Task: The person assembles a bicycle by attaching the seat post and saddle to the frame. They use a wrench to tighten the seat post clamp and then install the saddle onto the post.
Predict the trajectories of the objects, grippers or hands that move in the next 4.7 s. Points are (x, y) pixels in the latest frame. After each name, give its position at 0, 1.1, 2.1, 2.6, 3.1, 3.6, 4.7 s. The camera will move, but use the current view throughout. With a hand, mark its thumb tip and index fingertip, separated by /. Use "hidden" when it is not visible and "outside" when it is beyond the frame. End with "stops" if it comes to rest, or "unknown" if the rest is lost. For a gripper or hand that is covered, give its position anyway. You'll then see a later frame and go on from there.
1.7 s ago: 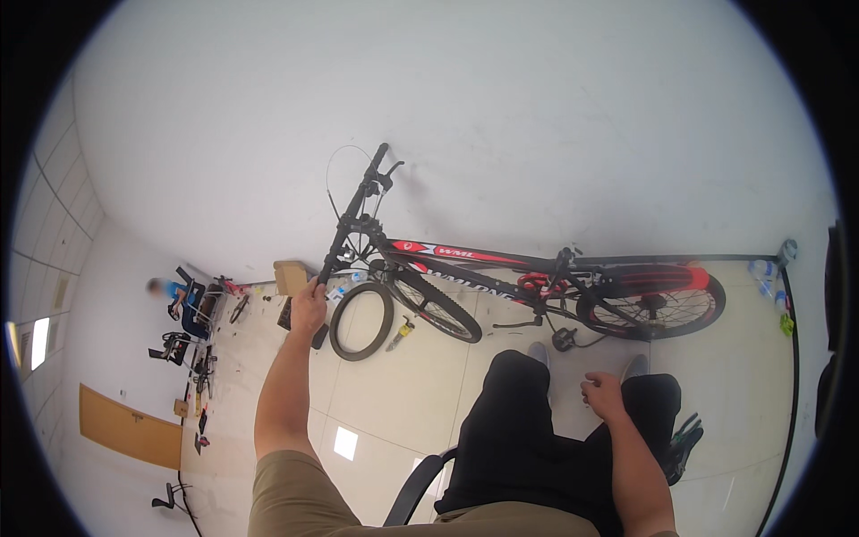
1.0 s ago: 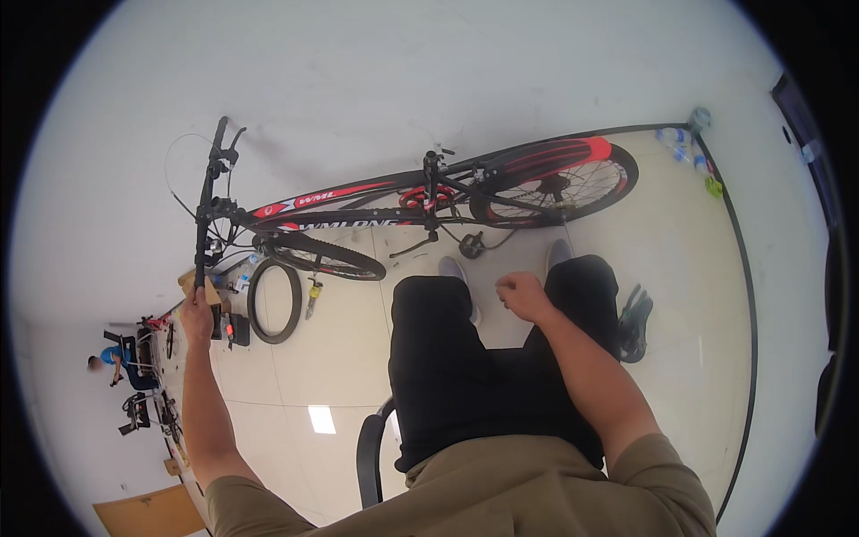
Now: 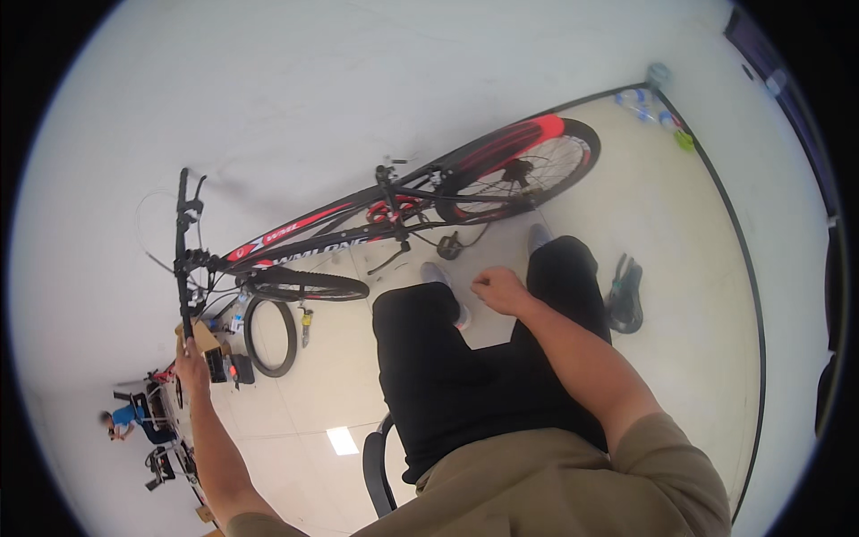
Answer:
black and red bicycle saddle: (625, 299) (625, 299) (614, 295) (612, 298) (613, 308) (608, 180) (411, 347)
left hand: (185, 353)/(180, 344) (318, 408)/(320, 413) (347, 433)/(361, 453) (348, 439)/(362, 458) (350, 447)/(364, 465) (389, 337)/(367, 308) (376, 310)/(413, 286)
right hand: (468, 289)/(470, 288) (502, 211)/(496, 215) (613, 311)/(615, 312) (611, 314)/(613, 316) (608, 326)/(617, 332) (618, 230)/(633, 200) (504, 298)/(496, 296)

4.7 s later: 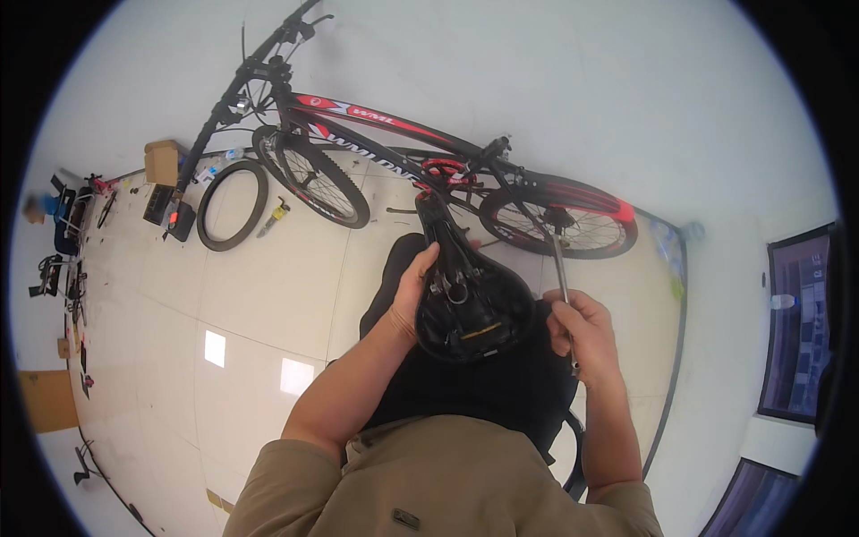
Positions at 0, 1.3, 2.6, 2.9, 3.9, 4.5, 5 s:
black and red bicycle saddle: (467, 293) (463, 280) (502, 282) (508, 280) (551, 289) stops
silver wrench: (564, 289) (518, 357) (543, 278) (545, 277) (568, 280) (557, 275) (558, 273)
left hand: (435, 242)/(477, 245) (424, 233)/(470, 239) (472, 285)/(462, 253) (471, 287)/(464, 254) (483, 296)/(486, 264) (468, 280)/(472, 269) (475, 283)/(478, 271)
right hand: (557, 304)/(547, 299) (501, 303)/(502, 297) (499, 323)/(517, 303) (501, 322)/(521, 299) (532, 299)/(543, 298) (520, 310)/(545, 280) (528, 308)/(553, 278)

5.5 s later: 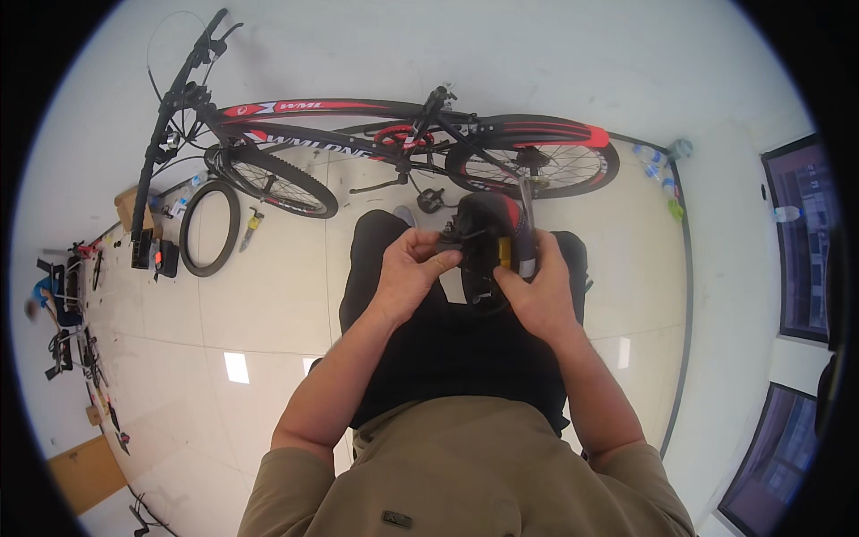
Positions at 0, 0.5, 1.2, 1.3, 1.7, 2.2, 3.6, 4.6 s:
black and red bicycle saddle: (490, 247) (479, 248) (479, 259) (479, 257) (497, 237) (484, 243) (466, 250) (503, 241)
silver wrench: (529, 223) (533, 194) (550, 209) (552, 212) (564, 222) (523, 242) (484, 256) (556, 229)
left hand: (456, 255)/(444, 239) (462, 271)/(450, 231) (471, 288)/(457, 254) (469, 286)/(455, 251) (473, 271)/(443, 231) (460, 262)/(432, 253) (450, 268)/(441, 275) (466, 264)/(458, 248)
right hand: (499, 267)/(524, 234) (525, 240)/(515, 229) (521, 243)/(505, 242) (524, 242)/(508, 238) (525, 242)/(538, 227) (491, 273)/(523, 239) (481, 286)/(499, 253) (518, 250)/(543, 229)

